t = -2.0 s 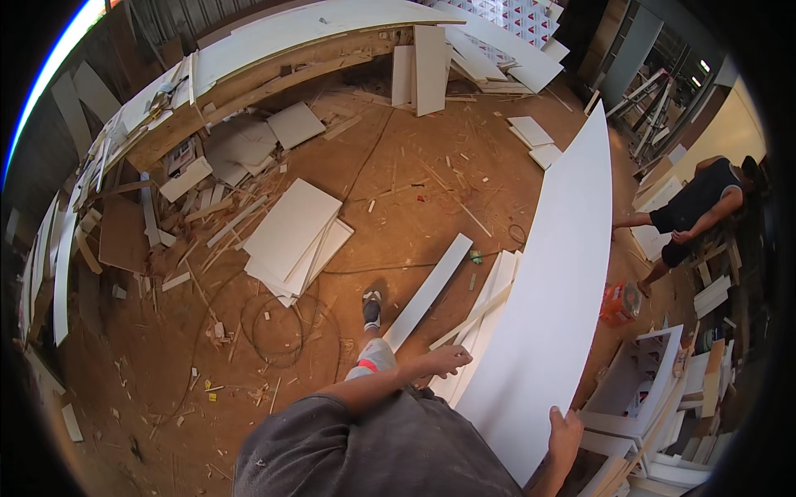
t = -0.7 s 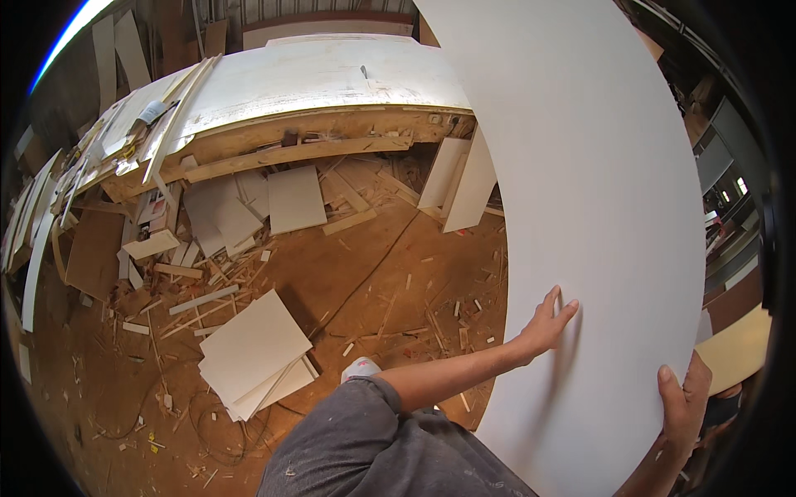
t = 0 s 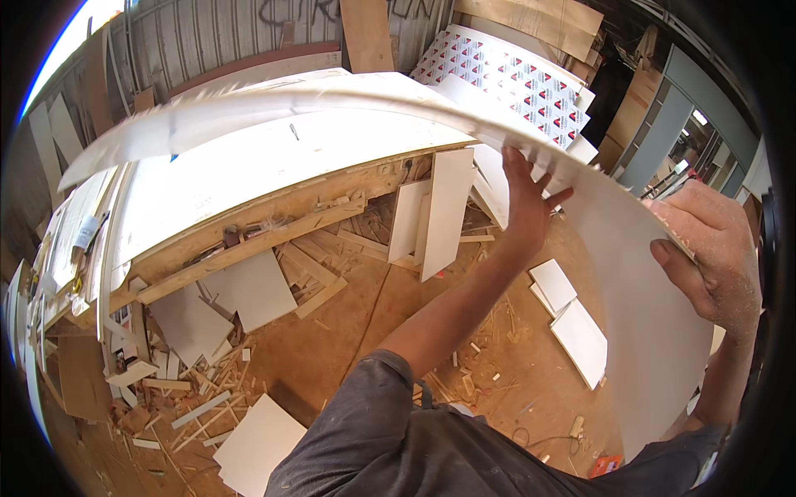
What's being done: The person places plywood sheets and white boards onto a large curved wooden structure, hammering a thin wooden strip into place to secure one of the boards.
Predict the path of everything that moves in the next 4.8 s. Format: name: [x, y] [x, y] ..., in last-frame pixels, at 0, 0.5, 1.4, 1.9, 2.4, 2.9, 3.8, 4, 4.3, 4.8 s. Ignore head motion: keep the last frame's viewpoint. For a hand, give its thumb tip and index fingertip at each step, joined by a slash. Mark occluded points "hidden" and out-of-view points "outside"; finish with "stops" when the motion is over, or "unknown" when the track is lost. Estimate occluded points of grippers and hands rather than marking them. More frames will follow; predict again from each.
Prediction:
plywood sheet with one white face: [460, 130] [375, 138] [382, 176] [376, 193] [313, 200] [286, 215] [255, 225] [246, 227] stops
left hand: [521, 153]/[518, 148] [406, 143]/[409, 144] [350, 255]/[342, 257] [295, 316]/[270, 320] [231, 299]/[229, 294] [227, 306]/[231, 307] [191, 311]/[196, 312] [186, 312]/[191, 312] [188, 312]/[193, 314] [186, 305]/[191, 307]
right hand: [658, 247]/[653, 213] [543, 119]/[528, 93] [480, 174]/[468, 169] [484, 195]/[474, 193] [465, 199]/[455, 189] [427, 219]/[429, 223] [390, 237]/[392, 243] [383, 235]/[385, 241] [384, 232]/[384, 237] [379, 226]/[379, 230]

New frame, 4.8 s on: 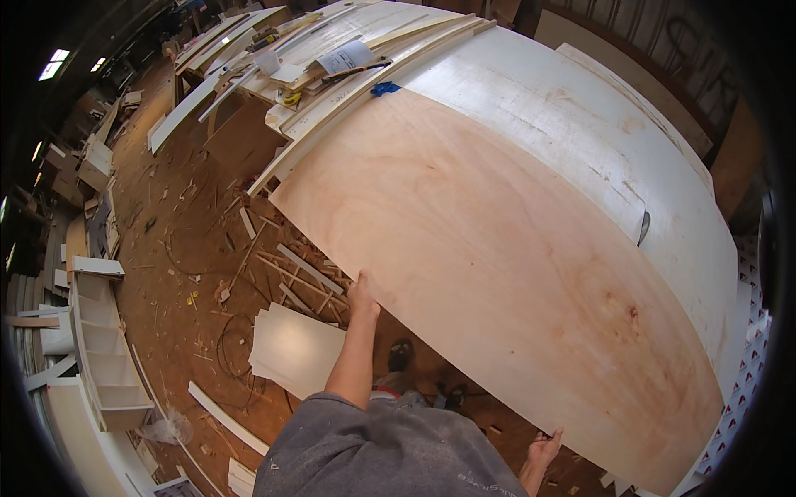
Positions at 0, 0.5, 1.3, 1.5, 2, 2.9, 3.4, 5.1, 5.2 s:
plywood sheet with one white face: [504, 271] [535, 274] [549, 258] [532, 246] [525, 245] [500, 231] [484, 195] [493, 162] [499, 184]
left hand: [362, 269]/[367, 269] [357, 263]/[367, 264] [373, 241]/[381, 241] [383, 239]/[388, 239] [384, 241]/[386, 241] [382, 236]/[373, 250] [405, 135]/[400, 120] [427, 108]/[423, 96] unknown
right hand: [562, 427]/[559, 424] [563, 423]/[563, 422] [582, 396]/[582, 396] [583, 402]/[579, 403] [581, 404]/[577, 401] [547, 382]/[547, 378] [502, 344]/[495, 344] [522, 302]/[517, 302] [522, 302]/[517, 303]

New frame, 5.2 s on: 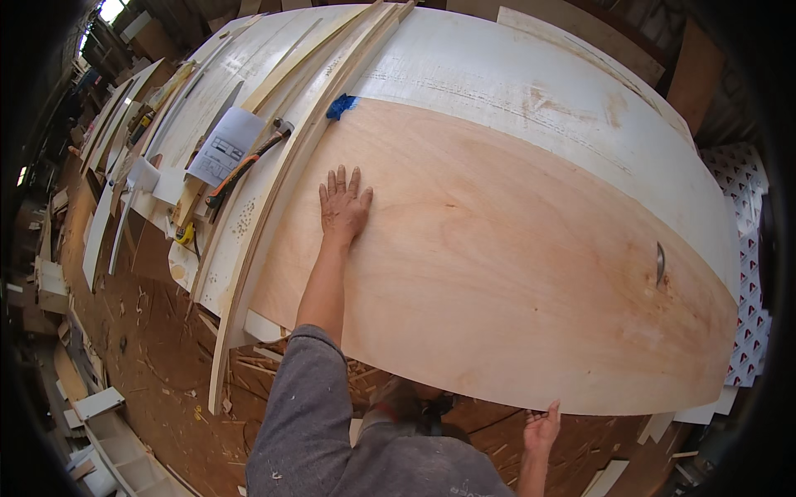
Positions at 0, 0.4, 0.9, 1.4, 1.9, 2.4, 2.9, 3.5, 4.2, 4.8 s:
plywood sheet with one white face: [491, 255] [508, 257] [572, 282] [575, 249] [500, 207] [548, 206] [559, 213] [548, 192] [636, 159] hidden
right hand: [559, 399]/[551, 397] [537, 411]/[527, 411] [548, 404]/[532, 407] [563, 365]/[549, 371] [571, 356]/[561, 363] [576, 317]/[564, 327] [577, 291]/[566, 301] [591, 274]/[583, 277] [696, 255]/[684, 226] unknown

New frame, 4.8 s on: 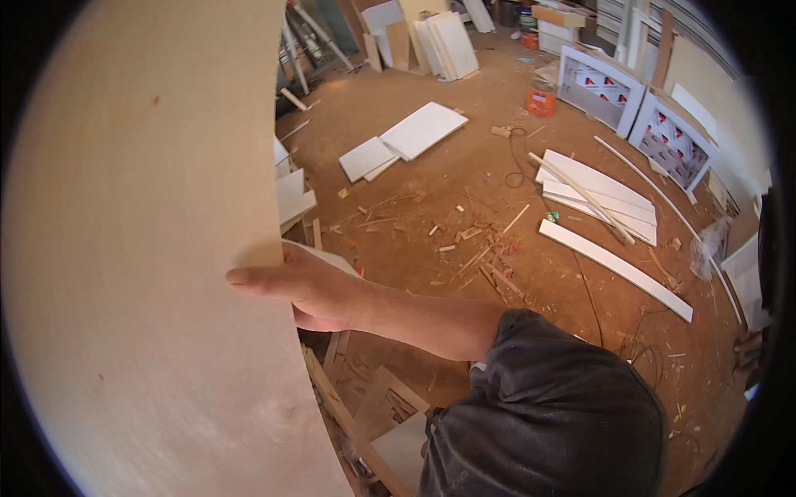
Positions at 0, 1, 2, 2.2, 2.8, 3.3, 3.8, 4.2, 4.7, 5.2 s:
plywood sheet with one white face: [149, 261] [503, 127] [508, 26] [514, 19] [557, 23] [607, 43] [637, 57] [642, 72] [647, 76] hidden
left hand: [264, 484]/[259, 485] [379, 134]/[381, 138] [422, 40]/[419, 42] [439, 25]/[438, 27] [503, 14]/[504, 16] [563, 23]/[563, 26] [598, 43]/[598, 46] [605, 58]/[604, 61] [616, 64]/[619, 64] [594, 85]/[599, 91]
right hand: [233, 272]/[218, 266] [581, 161]/[578, 162] [543, 53]/[543, 56] [547, 46]/[548, 49] [589, 46]/[593, 49] [639, 61]/[642, 64] [644, 70]/[646, 74] [576, 85]/[574, 89] [577, 66]/[577, 74] [499, 77]/[496, 82]

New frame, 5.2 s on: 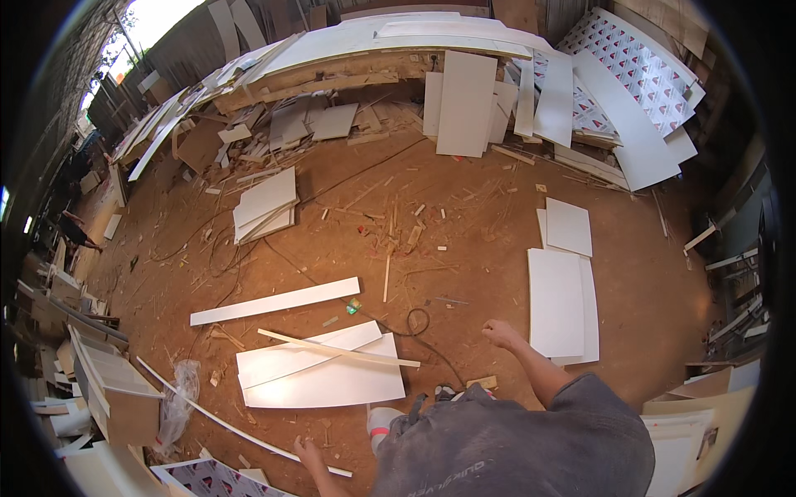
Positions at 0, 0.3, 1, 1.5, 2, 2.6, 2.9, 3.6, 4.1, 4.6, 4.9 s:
long thin wooden strip: [249, 65] [249, 65] [249, 65] [249, 65] [249, 65] [249, 65] [249, 65] [249, 65] [249, 65] [249, 65] [266, 59]
left hand: [310, 439]/[301, 436] [360, 373]/[358, 374] [401, 149]/[401, 154] [379, 189]/[378, 195] [372, 130]/[374, 133] [357, 110]/[359, 115] [368, 104]/[370, 110] [317, 134]/[320, 137] [270, 121]/[268, 126] [246, 78]/[240, 79] [249, 80]/[243, 79]
right hand: [484, 333]/[486, 330] [492, 318]/[491, 318] [504, 204]/[504, 209] [457, 118]/[459, 123] [421, 66]/[423, 69] [418, 70]/[418, 72] [409, 89]/[410, 92] [353, 92]/[354, 94] [312, 93]/[313, 97] [292, 84]/[293, 88] [299, 79]/[301, 82]

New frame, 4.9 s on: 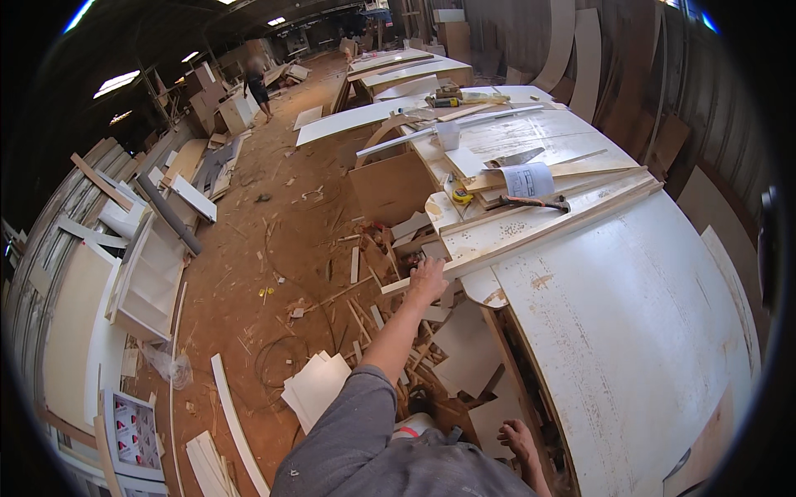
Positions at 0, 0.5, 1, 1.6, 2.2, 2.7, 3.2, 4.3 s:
long thin wooden strip: [547, 230] [541, 227] [500, 205] [480, 190] [487, 169] [496, 165] stops
claw hammer with orange and black handle: [529, 203] [529, 203] [529, 203] [529, 203] [529, 203] [529, 203] [539, 206] [485, 164]
white L-shaped carpenter's square: hidden hidden hidden hidden [526, 228] [546, 258] [573, 276] [577, 288]
left hand: [446, 283]/[441, 261] [449, 273]/[442, 264] [422, 250]/[415, 240] [418, 221]/[413, 214] [412, 204]/[409, 194] [467, 213]/[472, 199] [516, 215]/[517, 203] [464, 179]/[461, 166]
right hand: [506, 426]/[504, 424] [485, 380]/[486, 380] [478, 374]/[479, 374] [476, 320]/[478, 319] [471, 264]/[494, 259] [499, 302]/[516, 296] [523, 331]/[532, 333] [534, 343]/[540, 345]

